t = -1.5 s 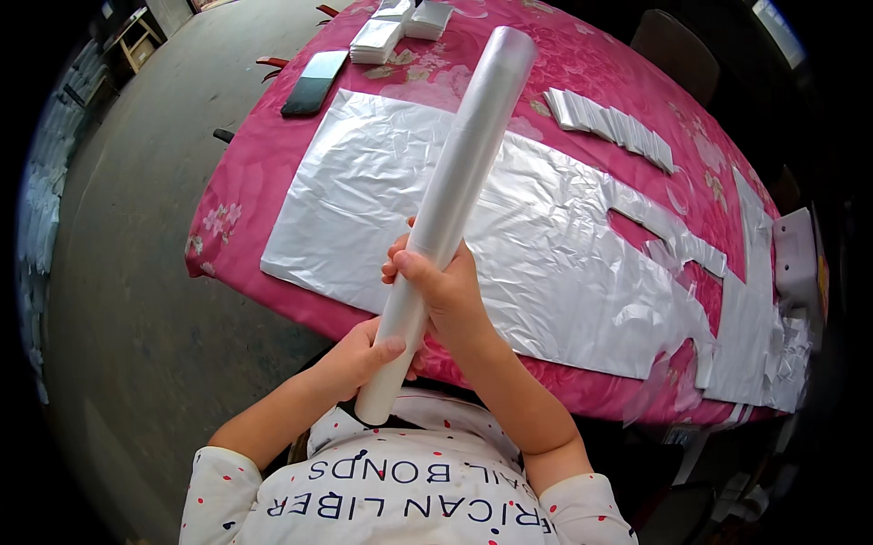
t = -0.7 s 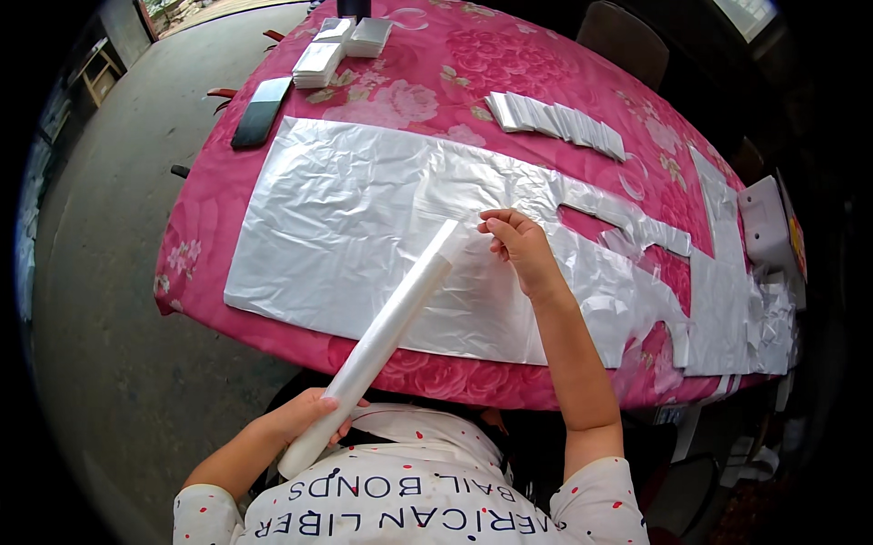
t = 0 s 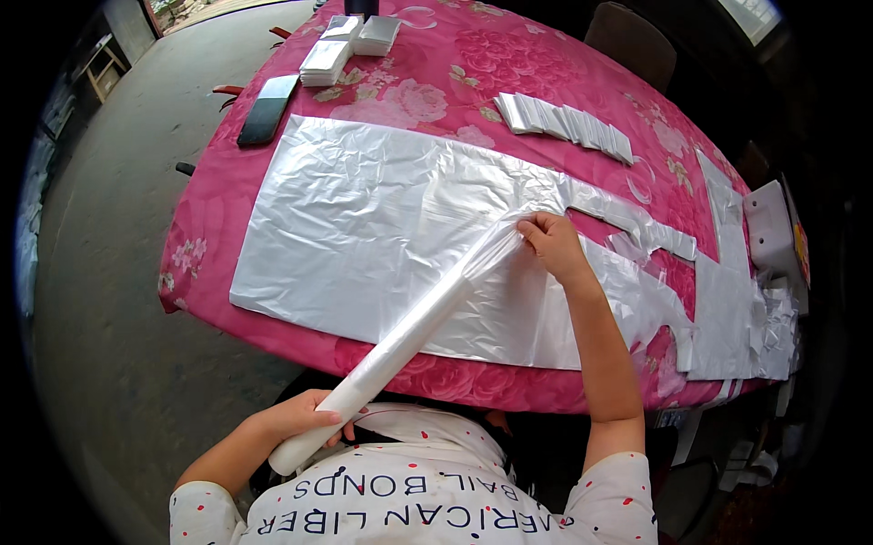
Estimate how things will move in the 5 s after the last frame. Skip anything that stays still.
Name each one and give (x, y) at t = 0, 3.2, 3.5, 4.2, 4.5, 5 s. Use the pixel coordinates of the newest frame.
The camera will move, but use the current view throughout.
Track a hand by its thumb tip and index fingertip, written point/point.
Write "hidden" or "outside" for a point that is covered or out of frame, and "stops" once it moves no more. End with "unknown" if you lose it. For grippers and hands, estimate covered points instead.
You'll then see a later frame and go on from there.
white plastic tube: (378, 368) (432, 293) (432, 293) (586, 229) (483, 300) (481, 193)
translucent white plastic bag: (443, 296) (470, 268) (474, 269) (464, 274) (467, 269) (462, 283)
left hand: (343, 421)/(360, 413) (451, 401)/(462, 340) (455, 401)/(470, 342) (446, 400)/(470, 346) (442, 396)/(471, 361) (440, 397)/(468, 375)

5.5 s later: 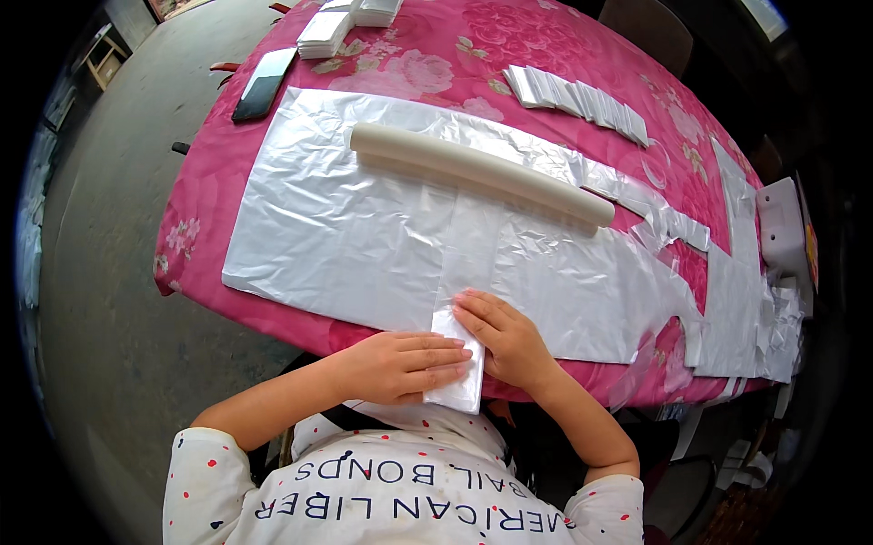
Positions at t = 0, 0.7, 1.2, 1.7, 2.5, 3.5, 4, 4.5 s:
translucent white plastic bag: (464, 307) (472, 252) (473, 256) (479, 255) (467, 280) (476, 279) (468, 267) (343, 377)
left hand: (430, 386)/(465, 362) (456, 311)/(459, 253) (457, 316)/(463, 264) (448, 294)/(465, 271) (443, 298)/(441, 249) (486, 327)/(471, 243) (377, 373)/(385, 350) (349, 395)/(352, 382)
right hand: (478, 340)/(458, 309) (483, 268)/(484, 285) (484, 290)/(489, 246) (497, 282)/(477, 250) (486, 293)/(484, 290) (487, 305)/(505, 290) (418, 287)/(434, 230) (347, 388)/(336, 362)

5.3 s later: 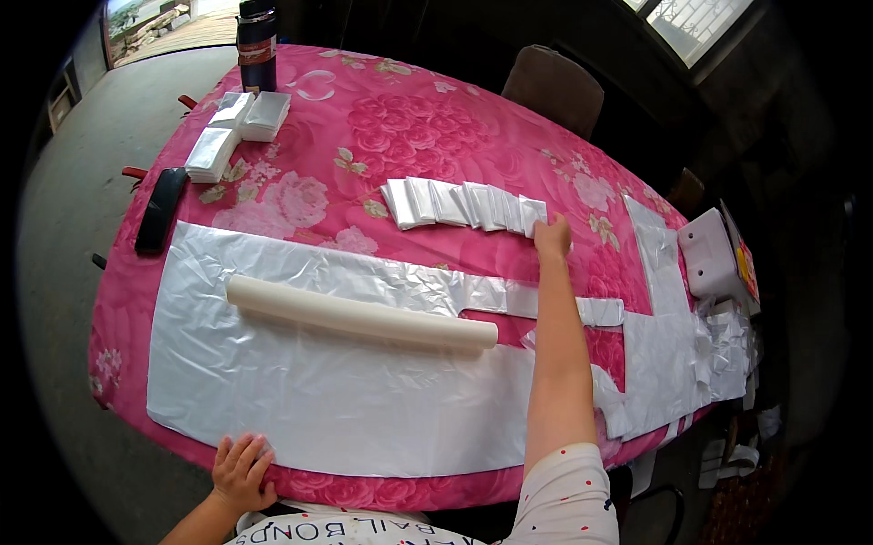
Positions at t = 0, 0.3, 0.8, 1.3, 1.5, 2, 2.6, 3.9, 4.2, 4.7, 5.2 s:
white plastic tube: (357, 317) (357, 317) (345, 392) (384, 414) (409, 422) (419, 417) stops
translucent white plastic bag: (368, 361) (368, 361) (368, 361) (368, 361) (386, 368) (398, 386) (384, 369) (373, 381) (372, 382) (375, 369) (371, 368)
left hand: (268, 481)/(266, 455) (272, 482)/(269, 456) (317, 474)/(303, 422) (397, 453)/(393, 388) (419, 460)/(428, 406) (436, 456)/(445, 412) (385, 443)/(384, 416) (377, 467)/(379, 454) (380, 467)/(378, 447) (368, 453)/(370, 447) (339, 437)/(335, 435)
right hand: (540, 221)/(556, 216) (481, 250)/(490, 229) (385, 456)/(389, 405) (531, 387)/(548, 357) (580, 378)/(593, 361) (591, 386)/(600, 384) (397, 500)/(390, 458) (376, 494)/(385, 474) (409, 479)/(417, 468) (639, 417)/(647, 410) (394, 521)/(419, 512)

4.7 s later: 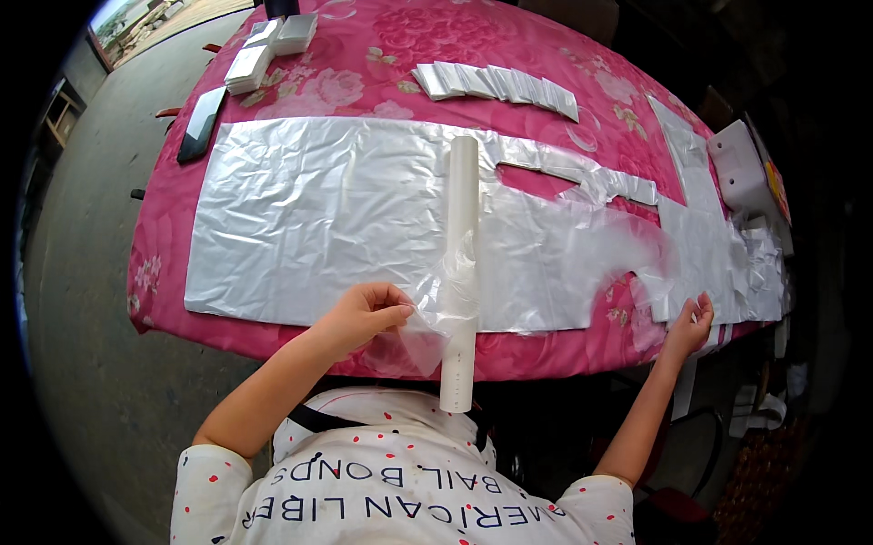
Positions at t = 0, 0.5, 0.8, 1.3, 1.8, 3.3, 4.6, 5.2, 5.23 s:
white plastic tube: (461, 270) (461, 267) (462, 269) (470, 269) (480, 272) (480, 272) (343, 249) (264, 240) (258, 238)
translucent white plastic bag: (416, 232) (413, 236) (403, 237) (358, 231) (367, 220) (364, 217) (311, 203) (266, 197) (265, 196)
left hand: (410, 310)/(412, 308) (380, 291)/(376, 292) (391, 299)/(383, 291) (226, 225)/(226, 205) (450, 271)/(461, 220) (457, 272)/(461, 229) (237, 222)/(256, 219) (239, 340)/(220, 314) (245, 344)/(216, 313)
right hand: (682, 298)/(690, 293) (437, 397)/(464, 391) (447, 379)/(474, 370) (461, 377)/(483, 373) (467, 381)/(487, 381) (269, 216)/(272, 178) (312, 343)/(280, 302) (227, 256)/(219, 230) (218, 248)/(212, 225)

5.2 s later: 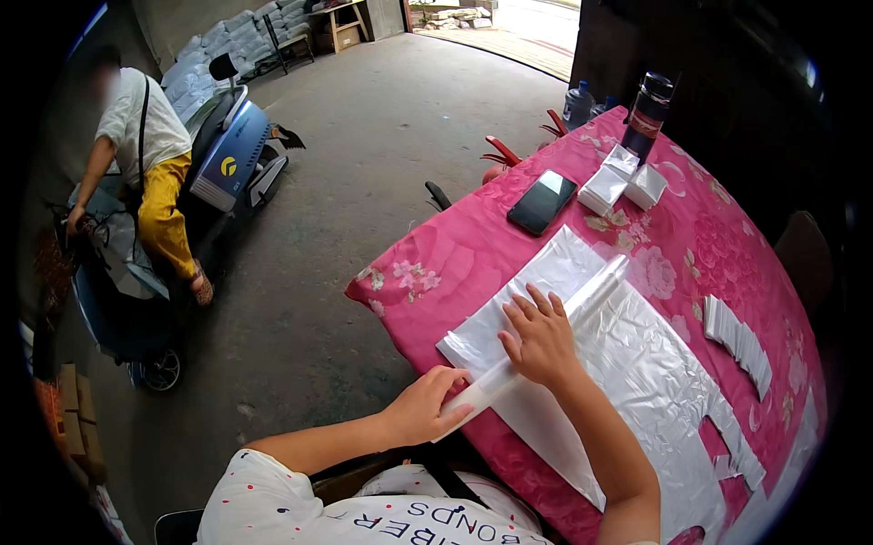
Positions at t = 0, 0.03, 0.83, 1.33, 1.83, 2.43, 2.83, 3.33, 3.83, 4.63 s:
white plastic tube: (535, 347) (532, 342) (625, 377) (601, 418) (533, 440) (525, 450) (519, 453) (466, 465) (581, 453) (622, 447)
translucent white plastic bag: (557, 313) (556, 312) (653, 358) (643, 398) (582, 430) (572, 439) (566, 446) (635, 443) (623, 435) (628, 426)
left hand: (464, 407)/(461, 372) (466, 413)/(459, 370) (545, 476)/(548, 443) (560, 442)/(557, 442) (491, 476)/(486, 471) (468, 464)/(476, 489) (464, 471)/(475, 493) (398, 483)/(411, 480) (553, 441)/(581, 432) (523, 527)/(571, 501)
right hand: (505, 338)/(510, 310) (501, 325)/(506, 300) (640, 360)/(643, 335) (603, 411)/(607, 394) (650, 414)/(659, 398) (642, 410)/(639, 412) (639, 416)/(637, 421) (714, 414)/(711, 414) (690, 396)/(687, 400) (617, 475)/(632, 447)

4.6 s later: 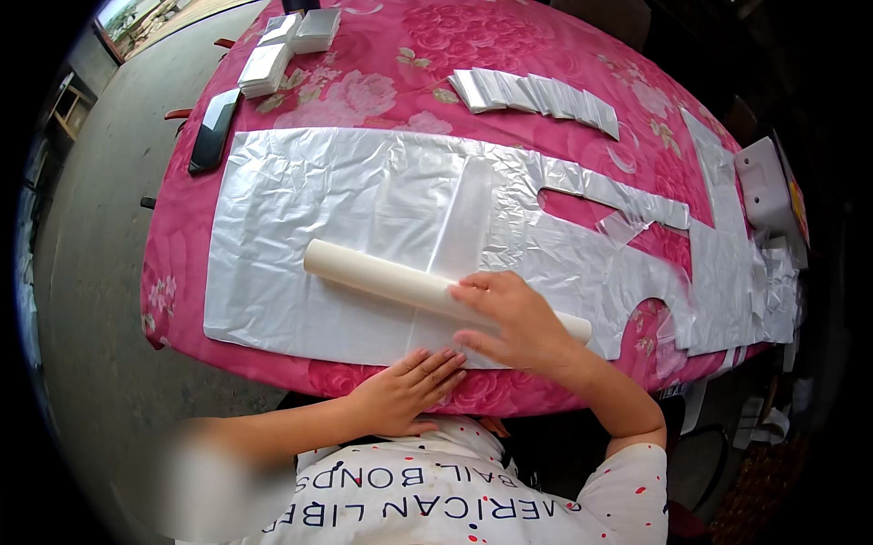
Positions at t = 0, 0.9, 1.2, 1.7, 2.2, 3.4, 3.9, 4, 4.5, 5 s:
white plastic tube: (443, 296) (457, 313) (440, 189) (443, 182) stops
translucent white plastic bag: (456, 259) (445, 276) (446, 285) (447, 319) (451, 284) (446, 319) (436, 276) (436, 275) (447, 271) (451, 272)
left hand: (438, 428)/(459, 373) (437, 402)/(466, 376) (435, 404)/(467, 380) (419, 409)/(451, 384) (437, 329)/(427, 276) (419, 349)/(439, 319) (422, 290)/(389, 233) (420, 285)/(387, 230) (465, 311)/(447, 244) (471, 320)/(434, 237)
right hand: (468, 327)/(455, 289) (493, 324)/(473, 297) (470, 199)/(456, 172) (469, 352)/(441, 331) (470, 300)/(472, 304) (469, 329)/(450, 320) (455, 273)/(468, 293) (454, 272)/(468, 293) (456, 269)/(467, 289) (482, 300)/(494, 291)

